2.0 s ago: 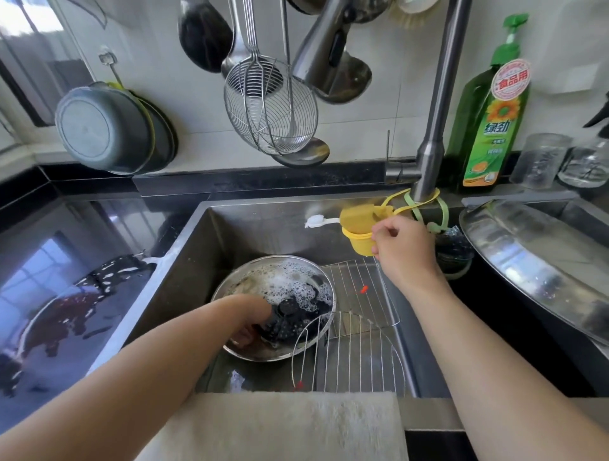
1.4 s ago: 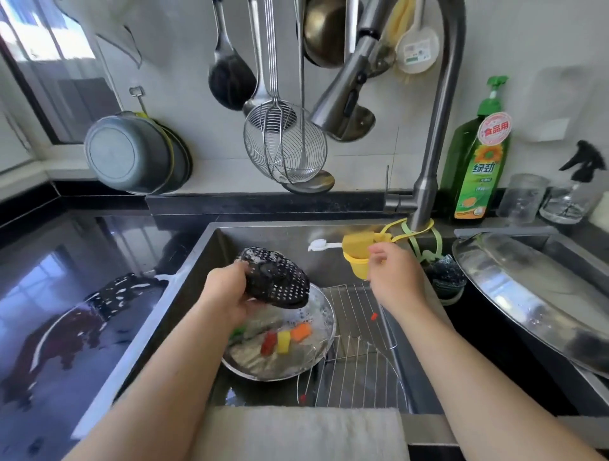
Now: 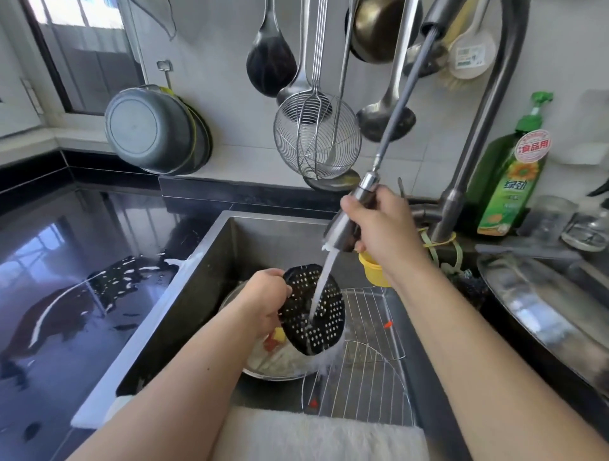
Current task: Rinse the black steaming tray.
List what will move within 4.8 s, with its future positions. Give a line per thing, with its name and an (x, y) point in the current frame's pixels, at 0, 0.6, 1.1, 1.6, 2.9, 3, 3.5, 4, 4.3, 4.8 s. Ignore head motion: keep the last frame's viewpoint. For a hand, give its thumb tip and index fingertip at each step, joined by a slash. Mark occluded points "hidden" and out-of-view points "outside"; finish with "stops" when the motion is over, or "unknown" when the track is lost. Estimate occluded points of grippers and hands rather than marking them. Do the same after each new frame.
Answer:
black perforated steaming tray: (312, 309) (321, 313) (323, 311) (326, 297) (299, 288) (303, 285) (312, 295) (336, 308) (337, 300) (327, 293)
pull-out faucet spray head: (350, 217) (376, 216) (368, 215) (350, 218) (384, 218) (382, 219) (383, 217) (352, 215) (344, 217) (381, 221)
left hand: (285, 295)/(299, 285) (287, 296)/(304, 287) (292, 292)/(306, 285) (289, 287)/(305, 277) (276, 293)/(298, 261) (273, 285)/(302, 257) (287, 276)/(291, 280) (302, 301)/(322, 285) (308, 297)/(328, 278) (291, 280)/(306, 265)
right hand: (343, 194)/(349, 199) (370, 200)/(385, 194) (360, 198)/(376, 196) (342, 204)/(357, 200) (370, 207)/(379, 197) (368, 207)/(376, 197) (371, 206)/(381, 200) (344, 200)/(354, 199) (336, 201)/(344, 200) (367, 207)/(375, 200)

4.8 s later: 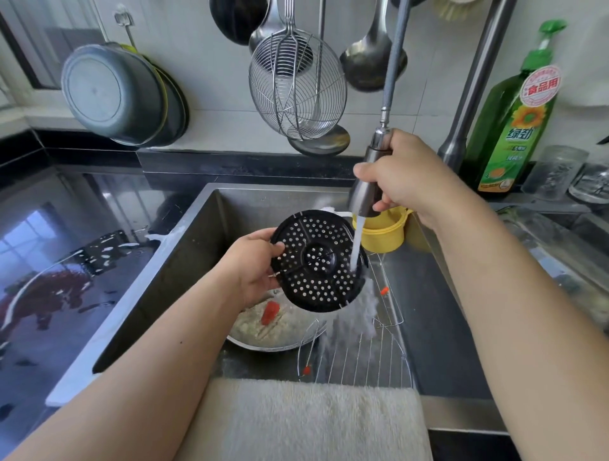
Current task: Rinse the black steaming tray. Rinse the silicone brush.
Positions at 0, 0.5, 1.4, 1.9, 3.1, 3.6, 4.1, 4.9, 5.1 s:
black perforated steaming tray: (319, 260) (323, 269) (304, 269) (332, 292) (333, 261) (476, 260) (595, 284) hidden hidden
pull-out faucet spray head: (370, 177) (330, 173) (361, 198) (316, 213) (369, 11) stops
oval stainless steel tray: (561, 261) (561, 261) (561, 261) (561, 261) outside outside outside (604, 280) (546, 260)
left hand: (279, 249)/(295, 233) (288, 246)/(302, 235) (275, 250)/(288, 247) (299, 266)/(317, 268) (303, 260)/(310, 251) (428, 225)/(435, 229) (552, 247)/(556, 252) (289, 287)/(291, 300) (237, 299)/(231, 297)
right hand: (354, 163)/(364, 154) (316, 160)/(328, 156) (345, 188)/(357, 176) (301, 204)/(314, 200) (460, 205)/(466, 178) outside outside (516, 284)/(540, 217) (382, 239)/(405, 258)

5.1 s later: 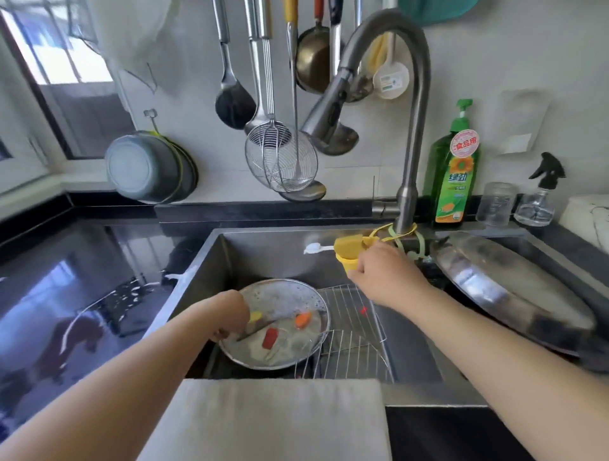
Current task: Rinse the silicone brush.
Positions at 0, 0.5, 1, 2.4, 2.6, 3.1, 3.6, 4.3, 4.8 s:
pull-out faucet spray head: (326, 111) (326, 111) (326, 111) (327, 112) (327, 120) (314, 212) (320, 211) (324, 212) (326, 211)
bunch of silicone brushes and cutlery: (273, 330) (273, 330) (281, 311) (262, 297) (258, 289) (276, 298) (284, 301) (284, 293) (287, 288)
left hand: (241, 323)/(236, 323) (293, 339)/(268, 292) (277, 324)/(272, 304) (293, 294)/(298, 293) (294, 292)/(295, 291) (319, 305)/(313, 300) (319, 298)/(311, 292) (310, 271)/(314, 280) (309, 274)/(316, 278)
right hand: (349, 266)/(367, 279) (341, 265)/(359, 285) (340, 268)/(358, 286) (329, 81)/(328, 96) (326, 84)/(326, 96) (307, 194)/(314, 198) (315, 194)/(320, 195) stops

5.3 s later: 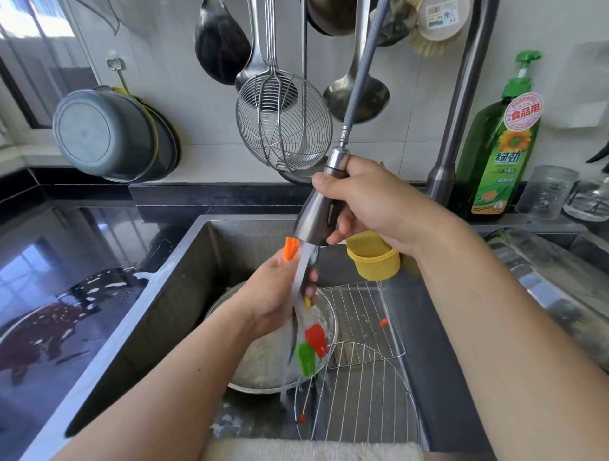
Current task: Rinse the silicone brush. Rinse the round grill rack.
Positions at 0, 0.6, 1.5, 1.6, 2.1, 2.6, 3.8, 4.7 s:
pull-out faucet spray head: (321, 202) (336, 204) (327, 202) (329, 197) (329, 198) (347, 48) stops
bunch of silicone brushes and cutlery: (303, 304) (293, 288) (279, 312) (286, 311) (284, 322) (292, 327) (516, 279) hidden
oval stainless steel tray: (557, 290) (557, 290) (557, 290) (557, 290) (557, 290) (557, 290) outside outside
thin metal faucet lever: hidden hidden hidden hidden hidden (389, 166) (400, 173) (400, 173)
left hand: (309, 248)/(313, 262) (278, 233)/(285, 242) (317, 273)/(313, 270) (332, 277)/(321, 272) (330, 277)/(326, 259) (305, 274)/(310, 268) (494, 221)/(503, 215) (309, 306)/(308, 309)
right hand: (310, 178)/(314, 186) (324, 181)/(328, 187) (319, 182)/(325, 189) (320, 176)/(327, 182) (319, 179)/(326, 184) (389, 204)/(391, 202) outside (533, 324)/(556, 258)

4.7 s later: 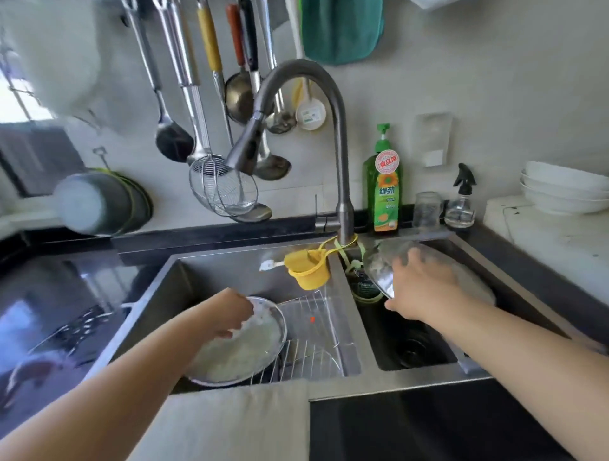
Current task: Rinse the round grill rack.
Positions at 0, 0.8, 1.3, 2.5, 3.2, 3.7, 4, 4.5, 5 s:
pull-out faucet spray head: (245, 145) (245, 145) (245, 145) (259, 254) (274, 242) (276, 245) (281, 244) (269, 251) (236, 253)
round wire rack with orange-tipped legs: (300, 363) (291, 368) (247, 323) (247, 323) (261, 328) (259, 329) (256, 327) (244, 310) (262, 314)
oval stainless steel tray: (433, 276) (375, 277) stops
left hand: (247, 309)/(249, 313) (260, 347)/(260, 355) (222, 293)/(228, 295) (219, 298)/(232, 293) (238, 300)/(252, 296) (234, 301)/(246, 298) (230, 300)/(242, 298) (210, 294)/(221, 292) (224, 299)/(237, 297)
right hand: (383, 299)/(398, 256) (297, 285)/(292, 283) (313, 233)/(316, 213) (241, 262)/(252, 249) (260, 247)/(267, 235) (263, 251)/(271, 239) (267, 250)/(276, 238) (255, 260)/(265, 245) (222, 262)/(236, 252)

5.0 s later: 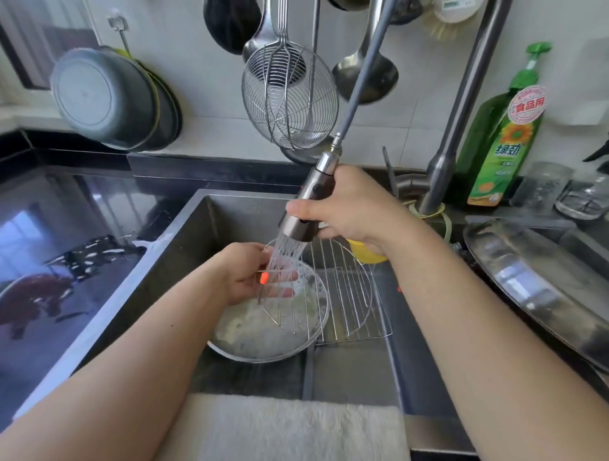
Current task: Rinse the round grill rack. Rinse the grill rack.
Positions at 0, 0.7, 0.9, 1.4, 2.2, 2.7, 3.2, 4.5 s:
pull-out faucet spray head: (309, 202) (360, 211) (321, 202) (370, 26) stops
round wire rack with orange-tipped legs: (316, 288) (305, 289) (314, 306) (283, 287) (287, 274) outside outside outside
rectangular wire grill rack: (359, 309) (359, 309) (359, 309) (359, 309) (359, 309) (359, 309) (359, 309) (375, 299)
left hand: (267, 258)/(283, 258) (262, 259)/(275, 255) (274, 268)/(292, 268) (253, 245)/(264, 244) (248, 239)/(256, 227) (563, 240)/(569, 237) (375, 246)/(372, 247) (385, 316)/(380, 287)
right hand: (285, 210)/(304, 199) (338, 227)/(350, 211) (300, 213)/(316, 197) (382, 198)/(354, 171) (447, 195)/(437, 174) outside (570, 187)/(544, 181) (437, 249)/(417, 244)

